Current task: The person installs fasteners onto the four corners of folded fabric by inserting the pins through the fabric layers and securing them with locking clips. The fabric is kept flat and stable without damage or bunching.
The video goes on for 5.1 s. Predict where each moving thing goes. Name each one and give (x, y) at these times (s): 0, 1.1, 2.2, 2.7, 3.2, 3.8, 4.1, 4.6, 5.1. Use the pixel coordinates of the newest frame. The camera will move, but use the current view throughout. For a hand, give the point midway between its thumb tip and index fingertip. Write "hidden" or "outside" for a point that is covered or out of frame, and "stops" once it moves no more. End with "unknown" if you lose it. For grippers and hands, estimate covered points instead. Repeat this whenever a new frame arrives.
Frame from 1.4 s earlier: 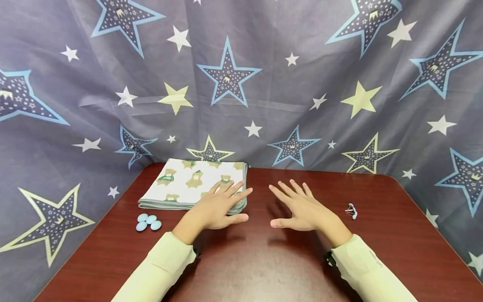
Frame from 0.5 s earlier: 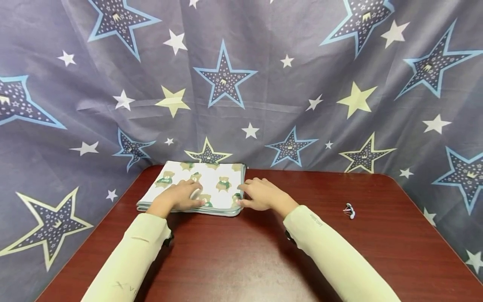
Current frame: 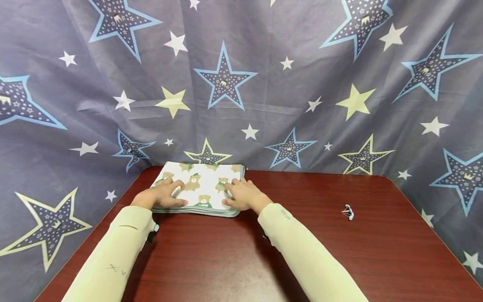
folded bear-print fabric: (196, 187) (196, 187) (218, 188) (233, 188) (248, 190) (257, 192) (259, 193) (264, 199) (264, 200)
left hand: (182, 196) (184, 197) (207, 196) (222, 198) (237, 199) (247, 201) (249, 203) (254, 208) (261, 210)
right hand: (219, 194) (213, 197) (236, 200) (253, 201) (268, 202) (278, 205) (281, 207) (287, 212) (295, 212)

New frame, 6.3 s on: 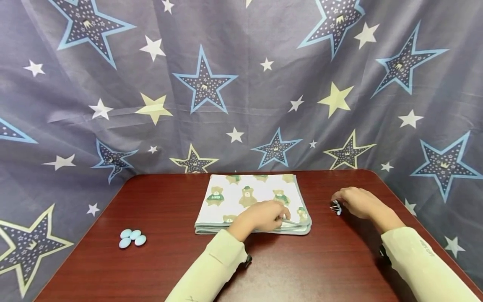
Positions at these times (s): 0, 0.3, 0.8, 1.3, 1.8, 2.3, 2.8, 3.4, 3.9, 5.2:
light blue fastener pin: (335, 204) (335, 203) (332, 198) (325, 195) (305, 200) (302, 200) (298, 197) (292, 194) (290, 193) (287, 194)
left hand: (277, 219) (278, 222) (279, 218) (279, 214) (278, 205) (276, 199) (276, 198) (277, 201) (277, 201) (277, 206)
right hand: (329, 201) (327, 203) (326, 199) (318, 197) (300, 202) (298, 204) (293, 199) (286, 196) (286, 191) (282, 192)

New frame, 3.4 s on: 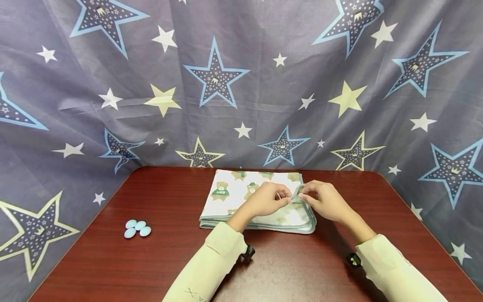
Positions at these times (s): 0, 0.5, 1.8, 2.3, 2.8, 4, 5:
round light blue locking clip: (146, 231) (146, 231) (146, 231) (146, 231) (146, 231) (148, 231) (169, 209)
left hand: (284, 199) (284, 199) (284, 204) (281, 204) (254, 204) (148, 229) (168, 210)

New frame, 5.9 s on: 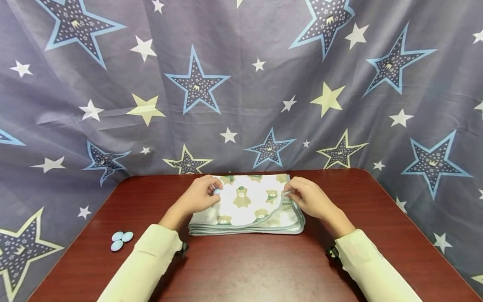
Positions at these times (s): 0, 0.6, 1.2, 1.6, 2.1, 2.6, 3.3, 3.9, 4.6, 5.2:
round light blue locking clip: (217, 192) (251, 184) (268, 184) (273, 185) (273, 187) (272, 187) (272, 186) (273, 190) (275, 190) hidden
left hand: (214, 193) (250, 184) (263, 183) (268, 184) (267, 185) (266, 186) (267, 185) (268, 187) (270, 188) (276, 196)

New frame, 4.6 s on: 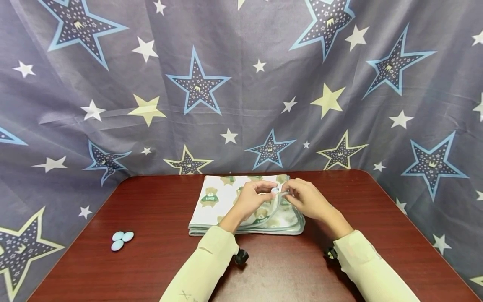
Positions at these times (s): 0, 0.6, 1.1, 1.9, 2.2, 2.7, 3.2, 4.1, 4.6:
light blue fastener pin: hidden hidden hidden (328, 209) (330, 210) (327, 210) (317, 212) (300, 210) (296, 204)
left hand: (270, 189) (276, 197) (263, 187) (225, 181) (224, 182) (221, 182) (245, 191) (268, 226) (268, 225)
right hand: (277, 194) (280, 192) (291, 190) (322, 206) (325, 212) (321, 213) (311, 211) (294, 209) (289, 205)

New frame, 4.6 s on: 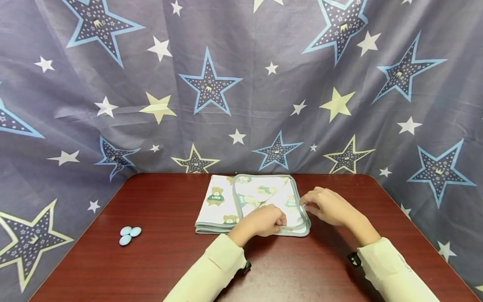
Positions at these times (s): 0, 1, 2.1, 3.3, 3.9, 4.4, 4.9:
light blue fastener pin: (303, 206) (292, 202) (287, 192) hidden hidden hidden hidden
left hand: (275, 225) (266, 195) (269, 197) (264, 196) (215, 201) (162, 218) (145, 232)
right hand: (297, 206) (286, 205) (280, 190) (280, 192) stops

